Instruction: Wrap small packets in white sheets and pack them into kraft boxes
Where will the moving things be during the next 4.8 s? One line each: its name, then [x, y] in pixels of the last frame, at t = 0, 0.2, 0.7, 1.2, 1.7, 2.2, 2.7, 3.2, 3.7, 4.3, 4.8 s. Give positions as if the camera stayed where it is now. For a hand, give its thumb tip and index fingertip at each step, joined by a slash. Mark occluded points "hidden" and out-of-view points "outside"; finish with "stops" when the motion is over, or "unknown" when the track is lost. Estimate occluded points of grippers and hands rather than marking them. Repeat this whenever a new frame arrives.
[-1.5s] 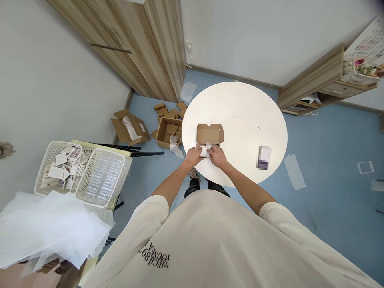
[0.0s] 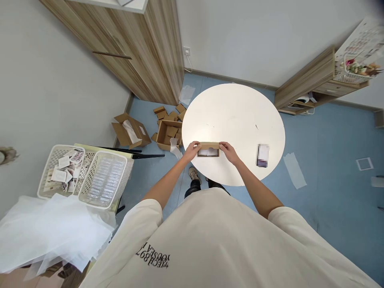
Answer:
small kraft box: [209, 149] [209, 149] [208, 151] [208, 151] [208, 150] [208, 147] [208, 143] [207, 142] [208, 143] [175, 138] [161, 137]
left hand: [200, 145]/[201, 144] [200, 145]/[200, 144] [200, 157]/[201, 149] [200, 158]/[200, 150] [198, 160]/[200, 149] [197, 149]/[197, 141] [197, 144]/[197, 137] [198, 145]/[199, 138] [198, 143]/[197, 136] [167, 147]/[163, 143] [161, 152]/[160, 146]
right hand: [220, 145]/[219, 144] [220, 146]/[218, 144] [217, 155]/[216, 150] [217, 159]/[217, 150] [217, 161]/[217, 149] [219, 152]/[217, 144] [219, 146]/[217, 140] [216, 149]/[218, 139] [216, 145]/[217, 140] [184, 143]/[181, 137] [175, 147]/[172, 144]

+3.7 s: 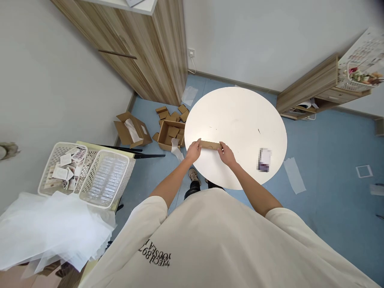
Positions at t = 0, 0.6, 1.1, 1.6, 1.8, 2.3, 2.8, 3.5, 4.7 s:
small kraft box: [210, 146] [177, 139] [164, 138] [164, 138] [164, 138] hidden hidden hidden hidden
clear plastic case: hidden hidden hidden hidden hidden hidden hidden [119, 171] [199, 150]
left hand: [201, 146]/[200, 138] [170, 149]/[166, 145] [164, 153]/[163, 147] [170, 163]/[169, 157] [170, 170]/[168, 163] [139, 179]/[136, 171] [112, 178]/[111, 170] [115, 178]/[117, 169] [196, 154]/[195, 142]
right hand: [219, 149]/[220, 143] [187, 145]/[184, 139] [178, 148]/[174, 145] [182, 158]/[178, 155] [180, 163]/[176, 161] [145, 170]/[141, 168] [119, 169]/[117, 167] [121, 166]/[118, 163] [205, 151]/[203, 145]

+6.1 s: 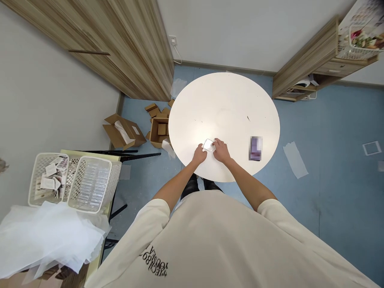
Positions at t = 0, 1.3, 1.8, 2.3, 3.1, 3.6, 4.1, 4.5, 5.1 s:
left hand: [206, 153]/[203, 144] [207, 142]/[208, 139] [207, 138]/[209, 136] [207, 143]/[202, 131] [204, 147]/[205, 136] [176, 152]/[174, 143] [120, 175]/[118, 165] [70, 184]/[65, 176] [63, 171]/[55, 169]
right hand: [217, 151]/[212, 146] [212, 142]/[209, 142] [213, 139]/[210, 141] [213, 136]/[211, 139] [216, 134]/[215, 130] [187, 138]/[184, 135] [122, 163]/[120, 162] [80, 175]/[79, 175] [64, 173]/[63, 172]

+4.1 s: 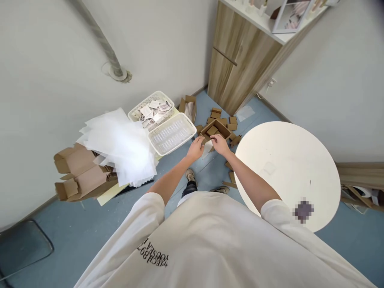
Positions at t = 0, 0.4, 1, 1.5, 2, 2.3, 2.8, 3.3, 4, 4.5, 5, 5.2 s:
small card of press-on nails: hidden hidden [165, 108] [165, 107] [161, 106] [186, 108] [245, 148] [269, 176] [263, 177] stops
left hand: [203, 146]/[206, 138] [170, 125]/[171, 118] [164, 113]/[160, 108] [165, 110]/[161, 107] [157, 111]/[158, 109] [180, 111]/[181, 111] [241, 146]/[243, 146] [265, 169]/[267, 169] [261, 178]/[262, 174] [261, 177]/[262, 174] [263, 175]/[263, 171] [265, 172]/[261, 167]
right hand: [213, 139]/[209, 137] [182, 125]/[179, 124] [169, 115]/[166, 114] [171, 114]/[168, 112] [170, 113]/[168, 111] [189, 108]/[192, 99] [252, 147]/[251, 147] [277, 178]/[276, 175] [268, 182]/[268, 182] [269, 182]/[269, 181] [274, 178]/[274, 174] [276, 173]/[277, 168]

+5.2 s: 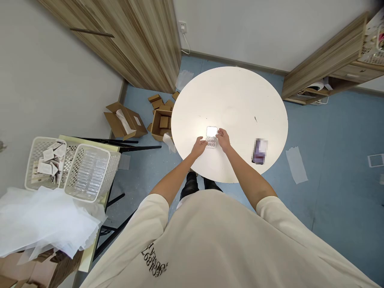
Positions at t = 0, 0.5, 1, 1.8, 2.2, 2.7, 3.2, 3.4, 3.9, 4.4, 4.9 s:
white foam wrapping sheet: hidden hidden hidden hidden hidden hidden hidden [30, 228] [26, 232] outside [18, 223]
left hand: [207, 142]/[203, 138] [200, 134]/[203, 137] [208, 145]/[210, 142] [204, 150]/[207, 144] [188, 154]/[189, 147] [145, 173]/[145, 164] [71, 220]/[72, 210] [64, 231]/[65, 218] [64, 232]/[64, 220] [33, 238]/[41, 230] [46, 207]/[55, 200]
right hand: [217, 135]/[219, 129] [219, 136]/[215, 134] [216, 147]/[218, 143] [213, 152]/[210, 146] [202, 149]/[198, 143] [153, 162]/[149, 158] [85, 207]/[84, 203] [75, 217]/[73, 214] [72, 217]/[77, 215] [36, 234]/[33, 229] [62, 196]/[62, 195]

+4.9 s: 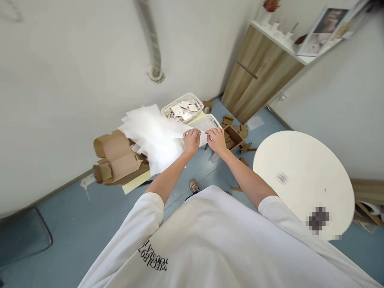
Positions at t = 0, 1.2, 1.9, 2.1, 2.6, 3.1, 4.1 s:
clear plastic case: [281, 178] [281, 178] [281, 178] [281, 178] [283, 178] [297, 182] [283, 172]
small card of press-on nails: [281, 178] [281, 178] [281, 178] [282, 178] [283, 178] [297, 182] [283, 172]
white foam wrapping sheet: [183, 130] [320, 163] [285, 153] [293, 159] [288, 162] [290, 164] [292, 165]
left hand: [199, 134]/[201, 133] [312, 166]/[312, 167] [269, 159]/[273, 161] [272, 163]/[276, 165] [271, 170]/[274, 169] [275, 175]/[278, 175] [275, 174]/[282, 172]
right hand: [210, 135]/[205, 134] [316, 176]/[311, 171] [271, 168]/[269, 163] [283, 175]/[281, 169] [282, 184]/[287, 177] [295, 186]/[303, 183] [281, 184]/[277, 182]

